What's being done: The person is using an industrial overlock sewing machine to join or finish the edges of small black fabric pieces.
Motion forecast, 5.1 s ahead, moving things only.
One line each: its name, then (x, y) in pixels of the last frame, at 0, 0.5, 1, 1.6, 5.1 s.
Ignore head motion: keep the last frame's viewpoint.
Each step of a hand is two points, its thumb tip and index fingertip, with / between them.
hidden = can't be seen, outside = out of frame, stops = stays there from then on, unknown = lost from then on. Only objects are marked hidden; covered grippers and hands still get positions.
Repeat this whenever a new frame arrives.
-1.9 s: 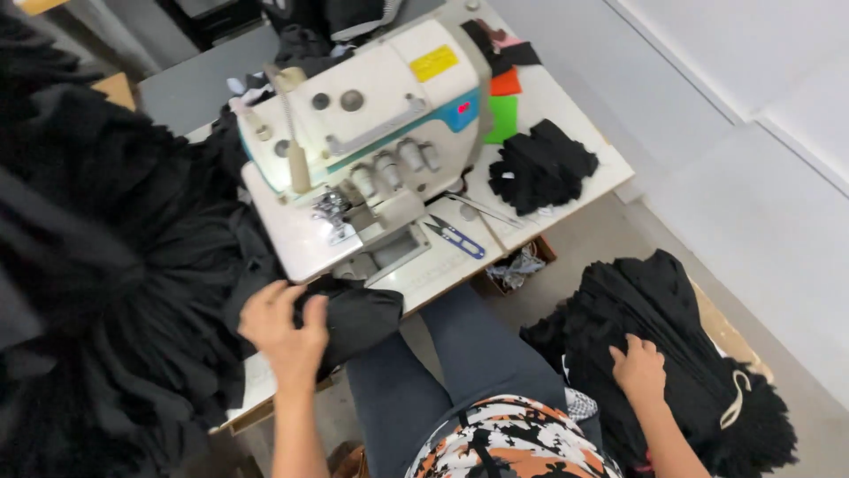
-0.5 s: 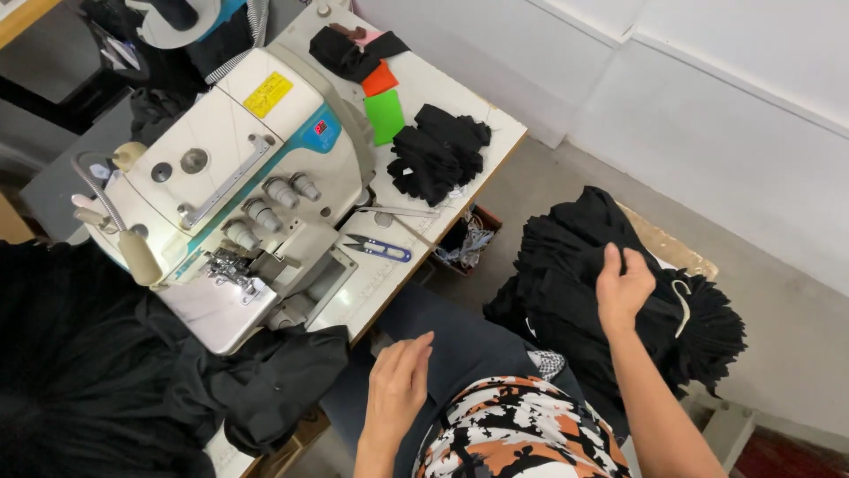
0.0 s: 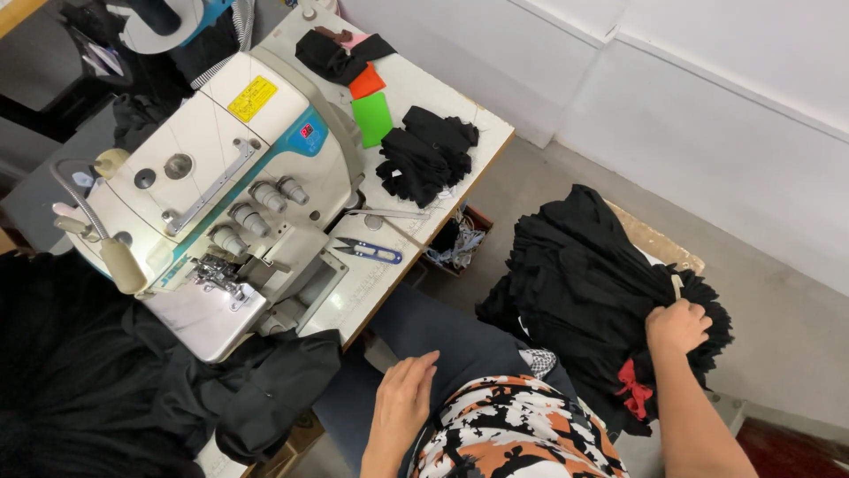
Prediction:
left hand: (433, 372)/(438, 354) (441, 371)/(447, 351) (434, 375)/(440, 356) (449, 373)/(455, 355) unknown
right hand: (668, 309)/(676, 311) (674, 320)/(684, 317) (672, 324)/(696, 317) (612, 302)/(613, 309) unknown

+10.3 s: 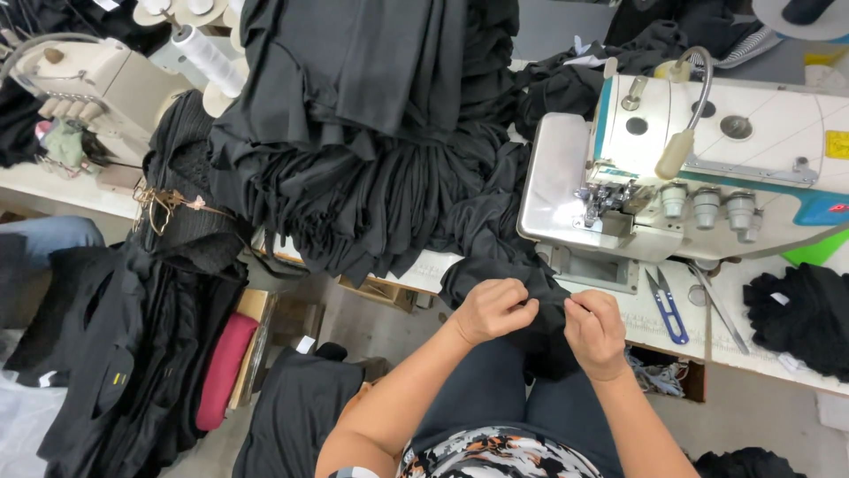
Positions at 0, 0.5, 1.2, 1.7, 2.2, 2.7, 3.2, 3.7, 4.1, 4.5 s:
black garment with band and white label: (524, 285) (509, 290) (521, 286) (553, 259) (553, 265) (547, 287) (527, 271) (530, 279) (527, 282) (523, 274)
left hand: (526, 296)/(534, 306) (510, 288)/(504, 283) (517, 264)/(516, 268) (584, 213)/(586, 214) (580, 216)/(580, 218) (576, 261)/(579, 264) (548, 274)/(557, 269) (547, 282)/(555, 276) (544, 289)/(549, 284) (511, 274)/(513, 269)
right hand: (568, 294)/(566, 301) (521, 287)/(523, 284) (533, 263)/(536, 263) (597, 219)/(602, 221) (593, 225)/(597, 227) (590, 264)/(598, 268) (565, 277)/(564, 273) (557, 288)/(554, 279) (556, 295)/(554, 286) (538, 273)/(535, 267)

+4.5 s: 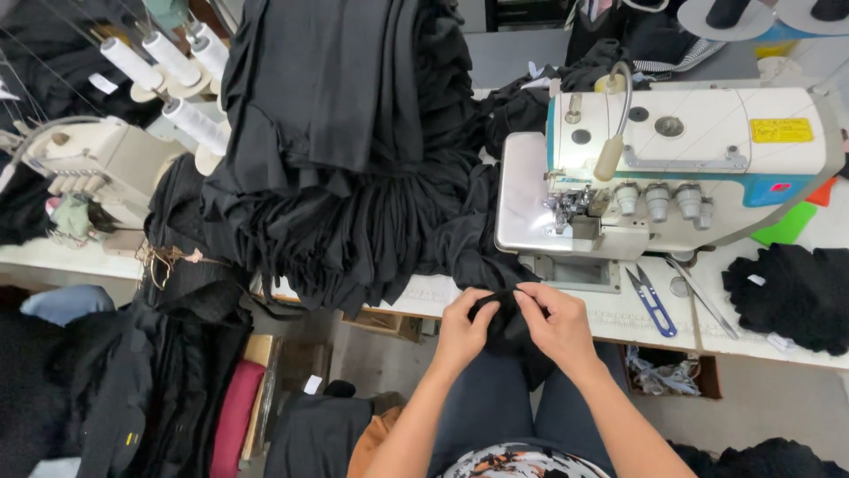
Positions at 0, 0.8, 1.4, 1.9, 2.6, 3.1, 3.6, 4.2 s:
black garment with band and white label: (504, 299) (517, 266) (521, 278) (526, 282) (524, 267) (524, 295) (519, 314) (519, 296)
left hand: (493, 300)/(495, 295) (550, 201)/(544, 181) (551, 201)/(542, 189) (544, 243)/(556, 237) (501, 288)/(508, 281) (526, 403)/(522, 393) (459, 424)/(469, 378) (480, 313)/(486, 295)
right hand: (518, 296)/(514, 291) (561, 234)/(571, 233) (567, 245)/(578, 239) (561, 255)/(566, 256) (517, 325)/(512, 319) (551, 333)/(558, 341) (610, 354)/(575, 327) (521, 382)/(518, 382)

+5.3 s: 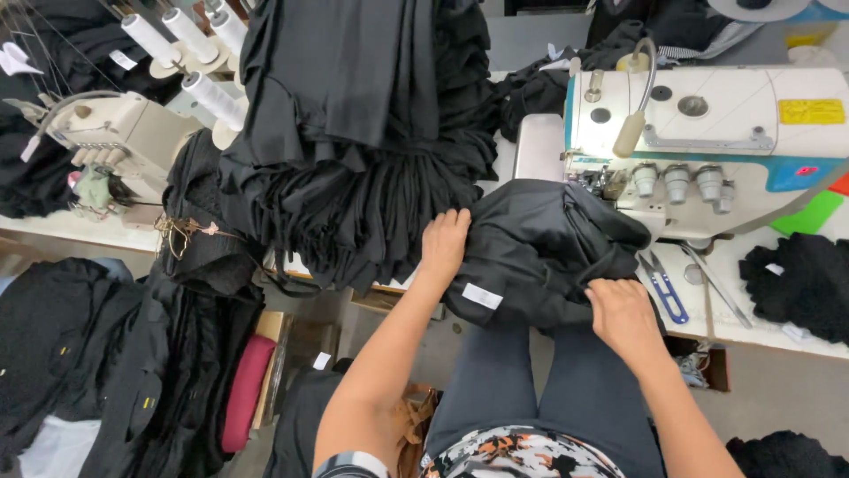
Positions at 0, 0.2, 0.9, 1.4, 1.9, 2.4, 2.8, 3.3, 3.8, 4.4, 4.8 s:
black garment with band and white label: (544, 252) (544, 252) (545, 243) (551, 243) (537, 248) (544, 246) (545, 236) (547, 231) (544, 239) (553, 260) (451, 206)
left hand: (464, 222)/(465, 213) (489, 242)/(490, 242) (516, 302)/(516, 294) (560, 288)/(558, 288) (549, 249)/(550, 246) (555, 243)/(556, 240) (556, 236)/(557, 234) (558, 251)/(557, 247) (553, 270)/(557, 264) (490, 242)/(501, 238) outside
right hand: (587, 291)/(590, 290) (594, 288)/(594, 284) (539, 261)/(537, 250) (572, 284)/(565, 279) (571, 237)/(572, 233) (564, 250)/(564, 249) (571, 241)/(570, 245) (571, 253)/(572, 258) (564, 273)/(563, 264) (546, 314)/(560, 299) (491, 338)/(488, 292)

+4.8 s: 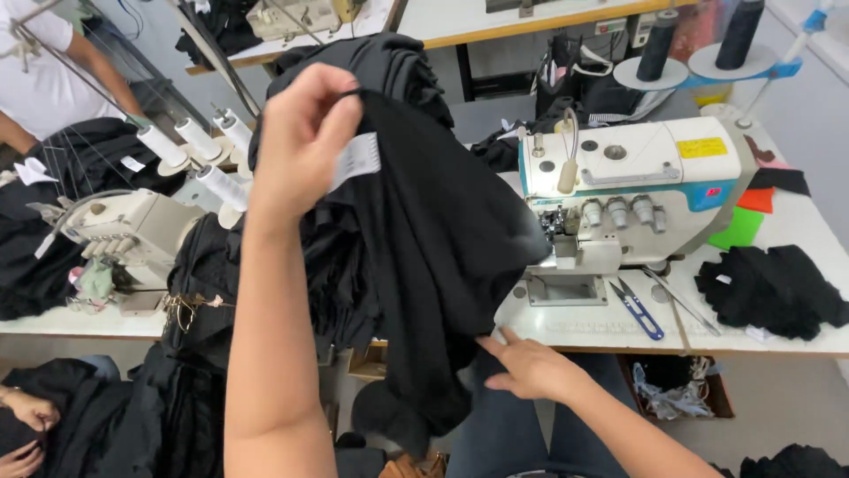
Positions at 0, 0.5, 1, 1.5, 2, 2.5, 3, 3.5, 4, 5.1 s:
black garment with band and white label: (431, 252) (424, 200) (394, 219) (391, 238) (384, 240) (388, 248) (486, 290) (506, 289) (502, 259) (493, 300)
left hand: (347, 103)/(352, 103) (335, 57)/(337, 55) (273, 92)/(271, 91) (262, 136)/(254, 138) (256, 154)/(242, 157) (253, 161)/(236, 165) (431, 240)/(450, 230) (490, 249)/(512, 237) (490, 204)/(506, 191) (510, 448)/(523, 438)
right hand: (485, 377)/(477, 335) (464, 303)/(464, 279) (477, 225)/(479, 208) (464, 229)/(469, 218) (470, 238)/(476, 236) (470, 232)/(473, 225) (533, 369)/(530, 371) (540, 374)/(536, 376) (539, 310)/(537, 309) (561, 283)/(566, 272)

